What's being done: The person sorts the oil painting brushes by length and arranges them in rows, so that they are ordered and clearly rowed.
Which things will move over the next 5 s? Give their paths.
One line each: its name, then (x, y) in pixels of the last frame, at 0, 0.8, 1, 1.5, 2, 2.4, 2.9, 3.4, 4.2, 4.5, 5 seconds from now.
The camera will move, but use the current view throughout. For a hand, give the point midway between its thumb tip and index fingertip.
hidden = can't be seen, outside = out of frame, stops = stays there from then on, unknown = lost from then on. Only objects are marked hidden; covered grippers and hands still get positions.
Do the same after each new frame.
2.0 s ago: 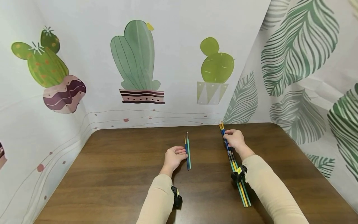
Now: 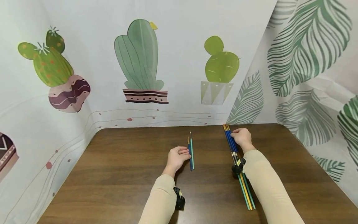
long mint-green paintbrush: (192, 150) (192, 150) (192, 150) (192, 150) (192, 150) (192, 150) (190, 149) (191, 149) (194, 150) (196, 151) (200, 152)
right hand: (234, 133) (229, 131) (225, 133) (212, 136) (203, 140) (196, 142) (193, 142) (189, 141) (193, 141) (194, 141) (198, 142)

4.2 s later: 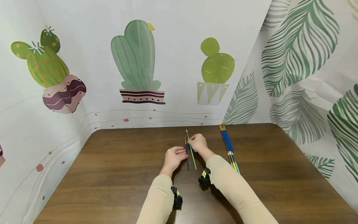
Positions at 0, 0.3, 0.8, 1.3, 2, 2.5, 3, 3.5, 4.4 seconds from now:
long mint-green paintbrush: (191, 150) (193, 150) (197, 152) (203, 154) (214, 157) (225, 159) (236, 165) (243, 172) (243, 178)
right hand: (190, 141) (191, 141) (195, 142) (200, 143) (212, 145) (223, 147) (234, 153) (241, 161) (240, 168)

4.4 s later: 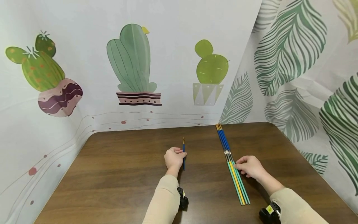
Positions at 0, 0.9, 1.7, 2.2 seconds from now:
blue paintbrush with fine golden tip: (184, 153) (184, 153) (204, 144) (212, 141)
left hand: (185, 151) (184, 149) (202, 142) (211, 138)

